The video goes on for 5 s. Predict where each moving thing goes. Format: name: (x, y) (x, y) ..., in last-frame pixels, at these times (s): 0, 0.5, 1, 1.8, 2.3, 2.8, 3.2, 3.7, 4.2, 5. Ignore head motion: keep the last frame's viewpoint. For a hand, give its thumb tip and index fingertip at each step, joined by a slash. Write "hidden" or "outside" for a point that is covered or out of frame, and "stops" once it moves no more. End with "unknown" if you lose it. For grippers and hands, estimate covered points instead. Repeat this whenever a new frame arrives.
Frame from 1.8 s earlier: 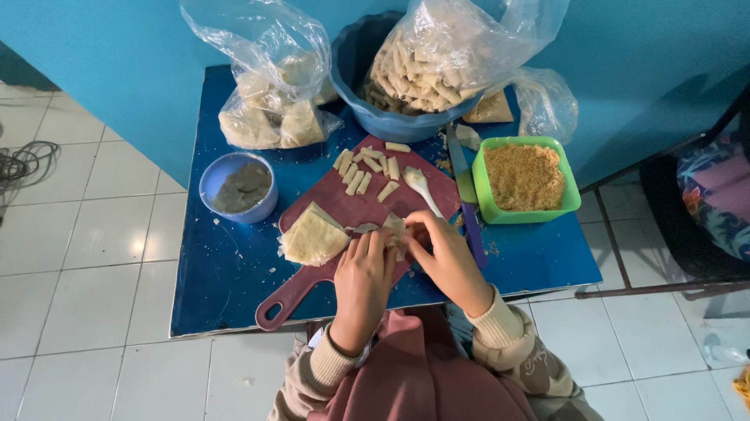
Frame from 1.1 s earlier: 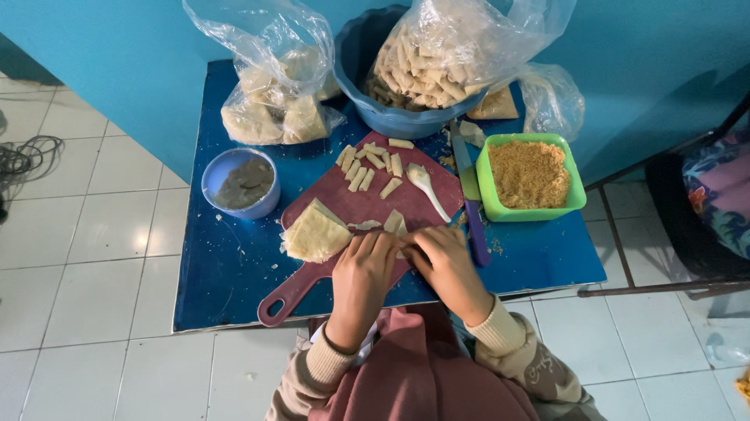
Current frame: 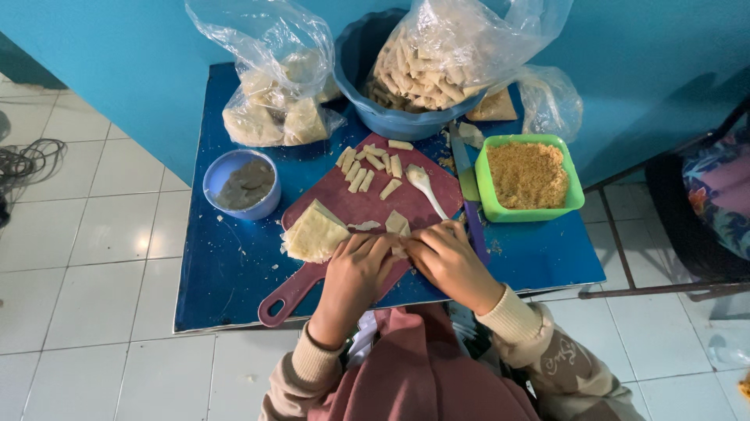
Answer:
spring roll wrapper: (397, 233) (397, 221) (398, 216) (398, 209) (396, 210) (384, 215) (374, 203) (381, 196) stops
spring roll wrapper: hidden hidden hidden hidden hidden hidden hidden hidden (283, 229) (400, 240)
left hand: (395, 257)/(394, 242) (401, 237)/(391, 229) (394, 223)/(395, 218) (395, 214)/(396, 196) (387, 228)/(391, 208) (353, 229)/(354, 196) (328, 261)/(314, 241) (324, 243)/(317, 238) (261, 222)/(252, 217) (382, 246)/(375, 234)
right hand: (412, 257)/(403, 240) (407, 234)/(406, 227) (409, 227)/(409, 217) (411, 218)/(409, 210) (413, 236)/(402, 214) (388, 229)/(381, 194) (380, 191)/(370, 180) (367, 246)/(347, 234) (357, 255)/(327, 239) (452, 209)/(431, 187)

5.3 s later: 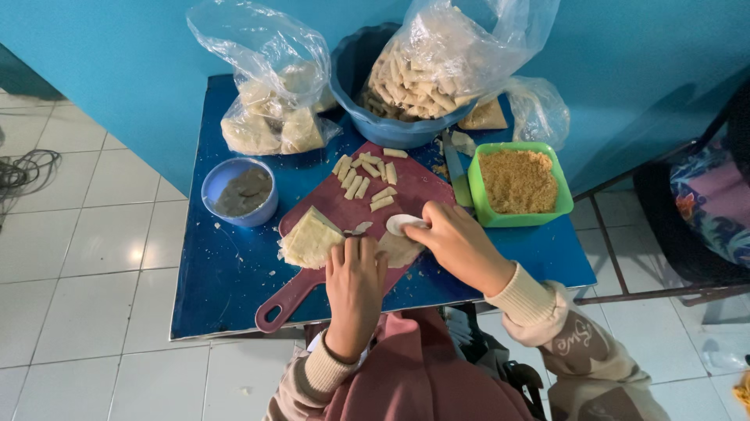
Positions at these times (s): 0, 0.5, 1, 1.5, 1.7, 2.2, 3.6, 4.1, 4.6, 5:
white plastic spoon: (410, 225) (413, 217) (407, 219) (402, 226) (409, 209) (429, 197) stops
right hand: (420, 239)/(409, 230) (433, 234)/(407, 221) (417, 237)/(407, 224) (414, 242)/(401, 229) (425, 229)/(417, 217) (448, 210)/(457, 209) (396, 259)/(392, 247) (397, 251)/(398, 244) (416, 252)/(421, 245) (407, 248)/(411, 232)

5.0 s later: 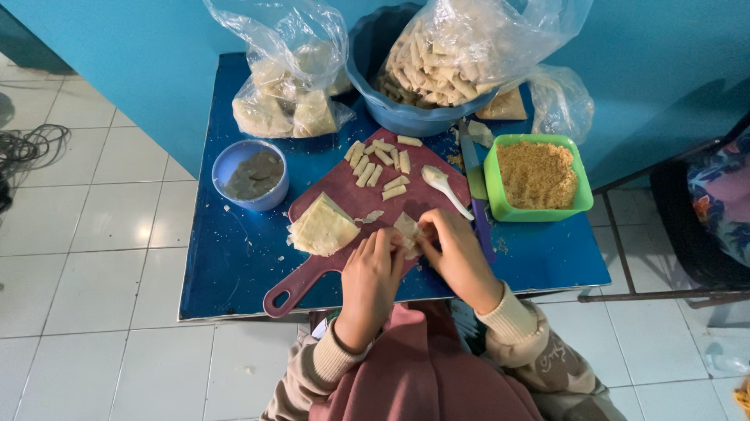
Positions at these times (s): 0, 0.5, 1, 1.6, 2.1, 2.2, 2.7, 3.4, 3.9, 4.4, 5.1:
spring roll wrapper: (405, 235) (404, 234) (405, 235) (404, 231) (404, 228) (405, 227) (405, 225) (405, 223) (396, 214) (391, 185) (397, 185)
left hand: (402, 248)/(395, 239) (404, 247)/(397, 239) (399, 260)/(398, 246) (406, 246)/(396, 240) (401, 233)/(397, 227) (401, 236)/(397, 228) (399, 238)/(401, 228) (392, 243)/(397, 224) (369, 231)/(372, 199) (348, 240)/(336, 225) (331, 234)/(330, 232)
right hand: (418, 239)/(423, 223) (417, 244)/(417, 231) (418, 250)/(404, 236) (414, 243)/(411, 236) (411, 242)/(411, 233) (413, 246)/(412, 235) (419, 240)/(413, 227) (420, 258)/(411, 228) (406, 222)/(402, 195) (386, 193)/(387, 182) (371, 238)/(361, 233)

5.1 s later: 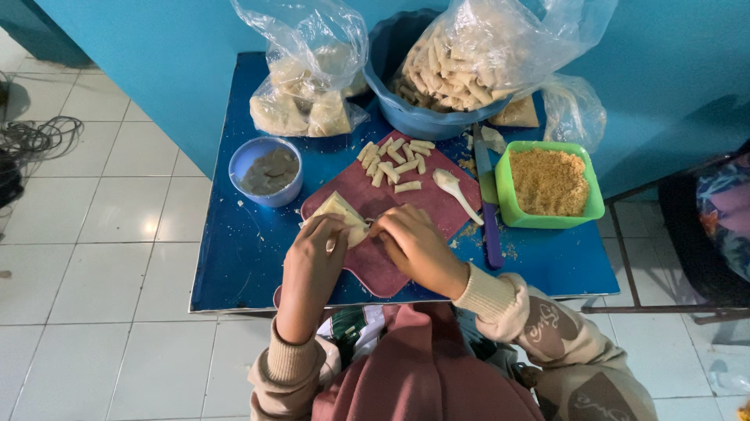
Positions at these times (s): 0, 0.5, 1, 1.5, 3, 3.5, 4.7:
white plastic spoon: (455, 192) (455, 192) (450, 186) (427, 211) (416, 205) (421, 199) (424, 205)
spring roll wrapper: hidden (305, 208) (420, 227) (421, 236) stops
left hand: (342, 233)/(341, 230) (287, 205)/(285, 202) (426, 246)/(428, 232) (409, 258)/(415, 243) stops
right hand: (382, 238)/(372, 232) (381, 243)/(356, 229) (456, 199)/(461, 174) (449, 223)/(427, 216) (439, 226)/(426, 209) (441, 217)/(432, 203) (453, 229)/(434, 209)

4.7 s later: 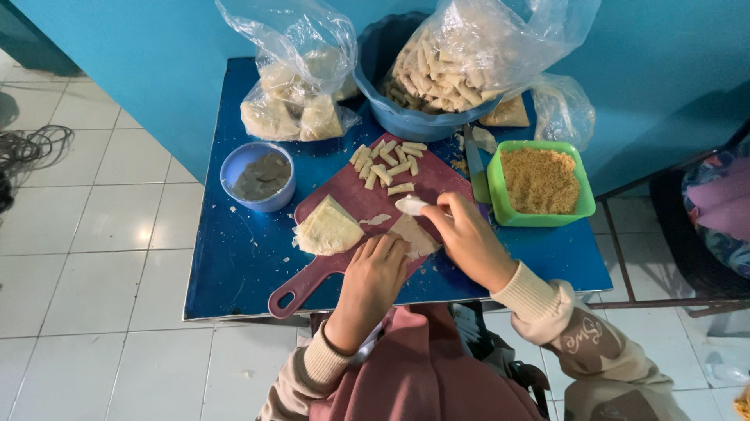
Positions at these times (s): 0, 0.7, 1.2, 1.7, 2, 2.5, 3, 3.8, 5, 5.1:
white plastic spoon: (416, 207) (442, 183) stops
left hand: (406, 260)/(408, 247) (405, 259)/(407, 249) (399, 259)/(408, 246) (389, 246)/(378, 243) (390, 244)/(381, 236) (393, 249)/(379, 237) (401, 250)/(382, 229) (399, 251)/(403, 241) stops
right hand: (446, 231)/(426, 211) (443, 216)/(442, 209) (518, 186)/(507, 174) (512, 194)/(510, 186) (521, 184)/(521, 188) (421, 225)/(424, 223) (409, 247)/(406, 237) (423, 242)/(431, 236) (413, 256)/(413, 237) (413, 255)/(414, 238)

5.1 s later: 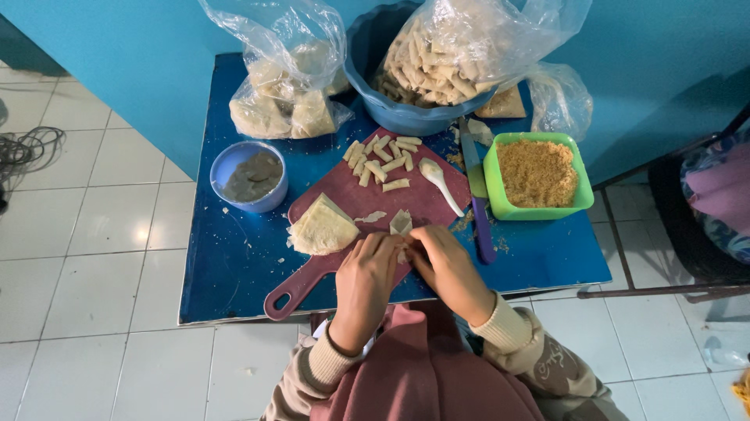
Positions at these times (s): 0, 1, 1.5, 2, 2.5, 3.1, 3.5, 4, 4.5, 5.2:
spring roll wrapper: (401, 232) (402, 234) (399, 226) (400, 226) (403, 221) (402, 222) (403, 216) (397, 212) (393, 205) (396, 187)
left hand: (397, 251)/(402, 239) (387, 257)/(389, 246) (396, 233)/(389, 229) (395, 233)/(393, 218) (397, 236)/(396, 228) (393, 238)/(397, 226) (390, 237)/(394, 216) (379, 224)/(380, 194) (352, 241)/(334, 220) (335, 239)/(332, 235)
right hand: (412, 254)/(412, 236) (406, 263)/(406, 241) (409, 235)/(410, 228) (407, 244)/(406, 229) (412, 239)/(411, 227) (415, 240)/(410, 225) (413, 231)/(408, 215) (413, 226)/(402, 202) (402, 206)/(402, 200) (377, 236)/(364, 225)

